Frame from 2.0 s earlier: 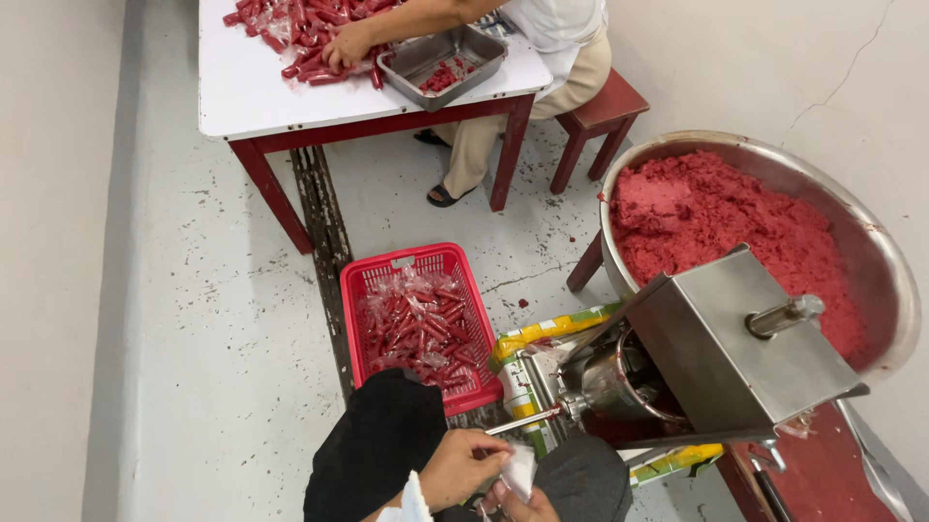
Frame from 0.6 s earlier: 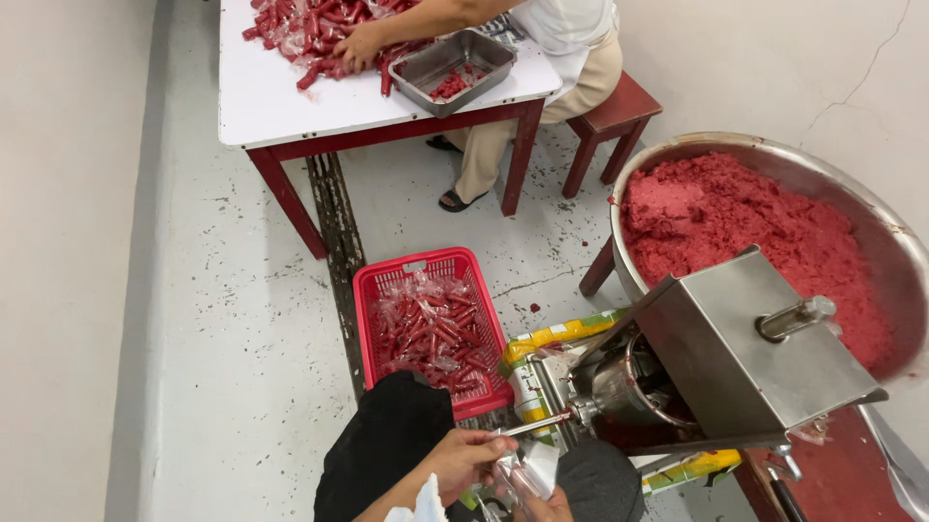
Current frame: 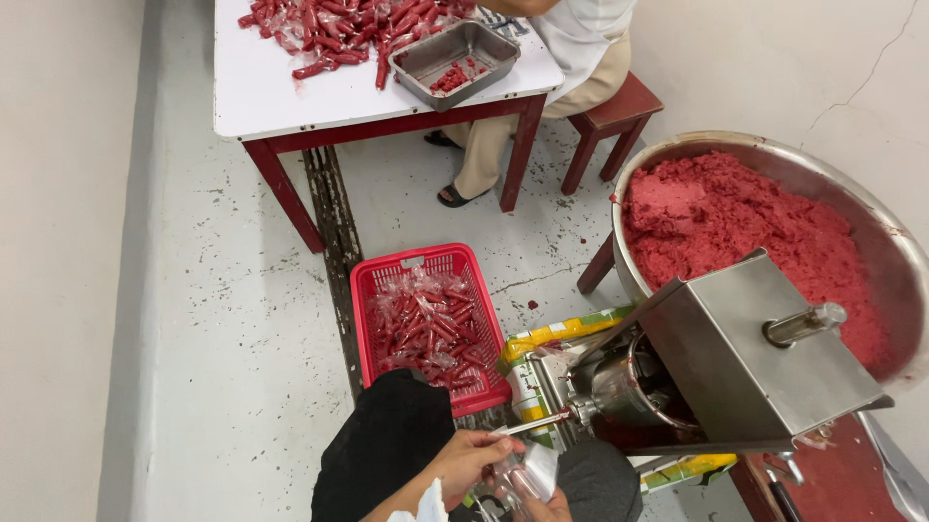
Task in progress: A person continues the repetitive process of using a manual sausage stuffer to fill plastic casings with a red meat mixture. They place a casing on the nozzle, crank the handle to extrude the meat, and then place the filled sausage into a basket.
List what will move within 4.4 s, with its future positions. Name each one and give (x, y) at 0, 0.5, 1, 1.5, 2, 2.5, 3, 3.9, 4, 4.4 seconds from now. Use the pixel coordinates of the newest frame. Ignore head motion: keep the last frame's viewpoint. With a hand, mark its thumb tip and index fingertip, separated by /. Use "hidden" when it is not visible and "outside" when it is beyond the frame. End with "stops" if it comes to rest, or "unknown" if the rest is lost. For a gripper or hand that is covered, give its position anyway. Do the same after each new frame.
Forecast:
right hand: (515, 477)/(514, 459) (516, 478)/(530, 472) (514, 478)/(523, 467) (514, 476)/(522, 470) (520, 478)/(531, 472) (522, 479)/(525, 470) (515, 476)/(518, 464) (521, 472)/(513, 477) (531, 466)/(552, 476) (536, 464)/(520, 473)

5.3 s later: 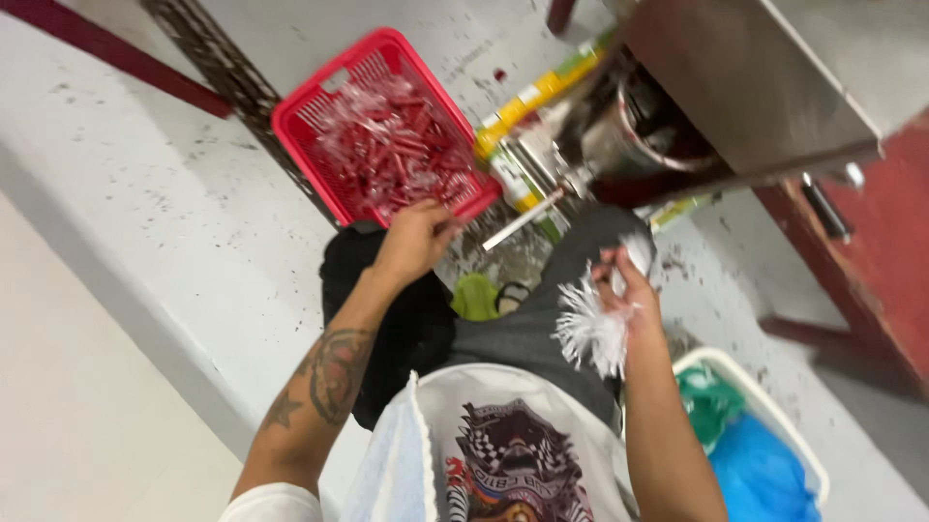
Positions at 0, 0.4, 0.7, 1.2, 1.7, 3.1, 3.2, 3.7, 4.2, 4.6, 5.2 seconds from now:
bundle of clear plastic casings: (604, 304) (597, 301) (598, 299) (597, 296) (598, 296) (609, 298) (699, 288) (674, 316) (807, 389) (858, 396) (654, 336)
metal crank handle with black grip: (819, 186) (819, 186) (819, 186) (819, 186) (819, 186) (819, 186) (819, 186) (772, 212) (817, 241) (895, 265) (759, 232)
clear plastic sausage casing: (462, 236) (443, 223) (462, 228) (449, 231) (473, 239) (507, 222) (495, 232) (494, 235) (474, 252) (463, 255) (467, 259)
left hand: (455, 230)/(454, 227) (439, 237)/(446, 232) (451, 241)/(456, 238) (439, 245)/(444, 242) (472, 254)/(470, 245) (511, 229)/(501, 224) (502, 239)/(494, 238) (497, 231)/(498, 233) (487, 235)/(492, 240) (480, 239)/(484, 245) (487, 249)/(490, 242)
right hand: (622, 250)/(602, 253) (613, 239)/(593, 244) (612, 236)/(593, 243) (611, 238)/(592, 245) (611, 237)/(592, 244) (645, 240)/(622, 241) (730, 243)/(713, 235) (693, 289)/(693, 293) (766, 320)/(856, 339) outside/(925, 399) (691, 326)/(695, 289)

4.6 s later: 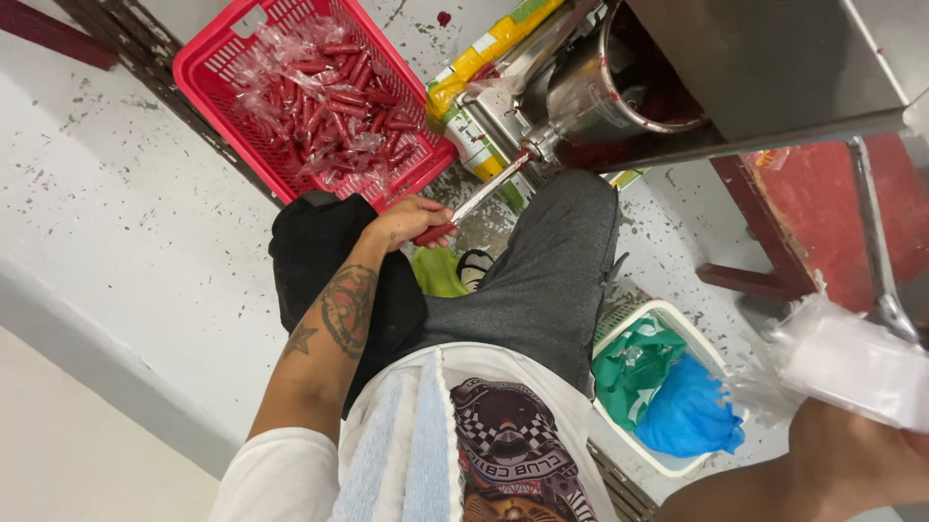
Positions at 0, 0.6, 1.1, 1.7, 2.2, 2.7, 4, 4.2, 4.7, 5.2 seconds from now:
bundle of clear plastic casings: (827, 362) (644, 315) (652, 335) (640, 306) (535, 311) (540, 303) (429, 305) (457, 307) (508, 298) (584, 288)
metal crank handle with black grip: (874, 239) (757, 210) (765, 218) (748, 192) (765, 160) stops
clear plastic sausage casing: hidden hidden hidden hidden hidden hidden hidden hidden (475, 244) (422, 219)
left hand: (453, 214)/(456, 220) (460, 225)/(462, 216) (456, 226)/(458, 212) (454, 224)/(455, 223) (530, 268)/(519, 240) (520, 241)/(523, 226) (307, 265)/(291, 273) (434, 281)/(407, 259) (469, 245)/(468, 234) (426, 228)/(421, 219)
right hand: (893, 389)/(886, 363) (681, 305)/(687, 268) (699, 328)/(702, 280) (672, 277)/(696, 253) (524, 260)/(521, 279) (524, 260)/(523, 267) (398, 301)/(411, 314) (422, 290)/(430, 300) (485, 254)/(492, 269) (588, 225)/(585, 253)

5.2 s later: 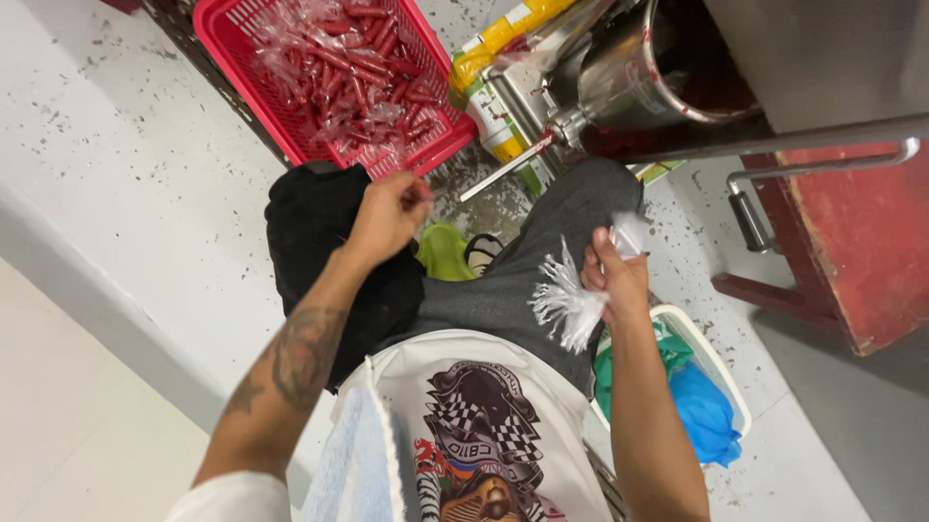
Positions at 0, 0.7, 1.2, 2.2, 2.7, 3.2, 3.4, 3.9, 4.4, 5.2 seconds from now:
bundle of clear plastic casings: (589, 287) (587, 280) (638, 266) hidden hidden (675, 376) (615, 338) (545, 311) (504, 315) (508, 295)
metal crank handle with black grip: (806, 168) (806, 168) (806, 168) hidden hidden (807, 238) (802, 179) stops
clear plastic sausage casing: (430, 199) (446, 187) (478, 184) (463, 202) (448, 210) (448, 213) (432, 162) hidden hidden hidden
clear plastic sausage casing: hidden hidden hidden hidden hidden hidden hidden hidden (487, 242) (496, 222)
left hand: (433, 209)/(428, 198) (434, 203)/(442, 195) (483, 192)/(475, 200) (491, 185)/(484, 189) (476, 191)/(471, 198) (466, 207)/(473, 210) (434, 173)/(430, 157) (542, 252)/(531, 233) (501, 241)/(489, 235) (501, 224)/(498, 212)
right hand: (601, 222)/(595, 252) (594, 217)/(590, 249) (663, 227)/(653, 231) unknown

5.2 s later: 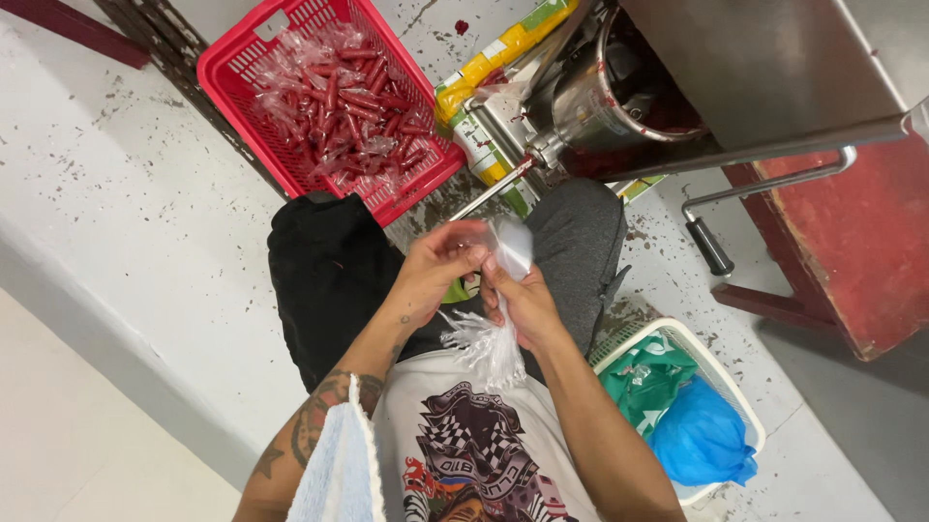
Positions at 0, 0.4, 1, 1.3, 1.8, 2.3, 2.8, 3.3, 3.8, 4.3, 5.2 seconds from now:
bundle of clear plastic casings: (496, 312) (558, 300) (577, 296) (664, 294) outside (841, 203) (915, 198) (549, 345) (533, 305) (525, 317) (568, 292)
metal crank handle with black grip: (758, 186) (758, 186) (758, 186) (758, 186) outside outside (926, 171) (903, 121) stops
clear plastic sausage casing: (480, 242) (471, 286) (442, 224) (470, 210) (504, 186) (452, 221) (437, 235) (408, 166) hidden hidden hidden
clear plastic sausage casing: hidden hidden hidden hidden hidden hidden hidden hidden (507, 241) (514, 240) (412, 213)
left hand: (485, 244)/(483, 233) (461, 248)/(439, 242) (434, 233)/(438, 225) (473, 211)/(465, 226) (499, 198)/(499, 208) (467, 210)/(468, 217) (455, 223)/(461, 232) (410, 161)/(388, 126) (508, 230)/(492, 228) (525, 247)/(531, 215) (406, 228)/(411, 219)
right hand: (485, 251)/(490, 276) (592, 237)/(569, 259) (610, 236)/(588, 255) (673, 257)/(684, 246) outside (920, 154)/outside outside (545, 279)/(534, 286) (517, 260)/(523, 262) (531, 256)/(528, 265) (591, 233)/(575, 244)

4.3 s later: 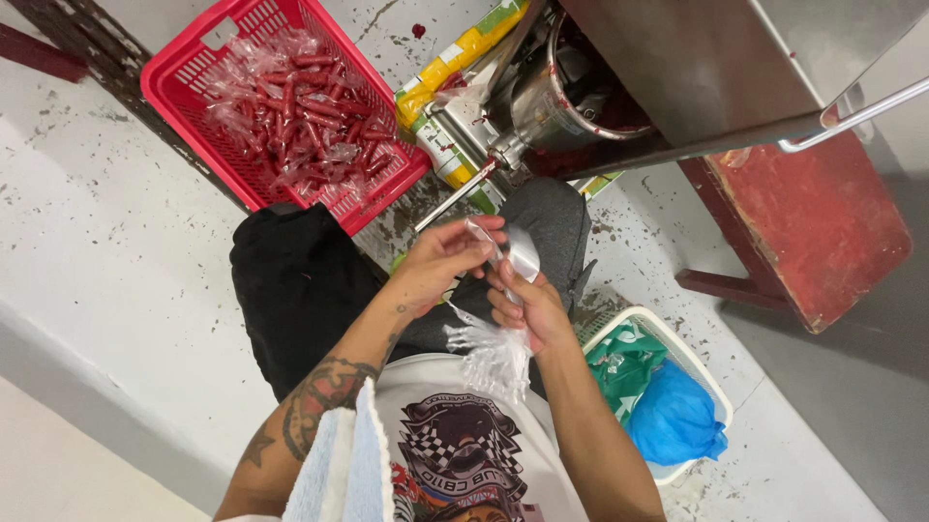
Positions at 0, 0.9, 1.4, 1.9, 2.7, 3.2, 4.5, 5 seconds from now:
bundle of clear plastic casings: (501, 319) (542, 291) (542, 289) (856, 177) (655, 295) (663, 272) (499, 299) (534, 283)
metal crank handle with black grip: (868, 113) (868, 113) (868, 113) (891, 79) (690, 196) (707, 182) (735, 150) (735, 150)
clear plastic sausage casing: (485, 244) (382, 221) (425, 223) (470, 184) (409, 233) (399, 247) hidden hidden
clear plastic sausage casing: hidden hidden hidden hidden hidden hidden (496, 236) (408, 235)
left hand: (496, 250)/(500, 218) (377, 237)/(381, 227) (426, 233)/(425, 227) (455, 189)/(452, 199) (430, 219)/(427, 224) (422, 234)/(425, 228) (479, 235)/(484, 223) (414, 250)/(399, 236)
right hand: (503, 259)/(501, 268) (560, 232)/(546, 243) (567, 229)/(551, 242) (928, 89)/outside (655, 268)/(661, 278) (673, 241)/(668, 250) (510, 241)/(505, 263) (559, 223)/(556, 263)

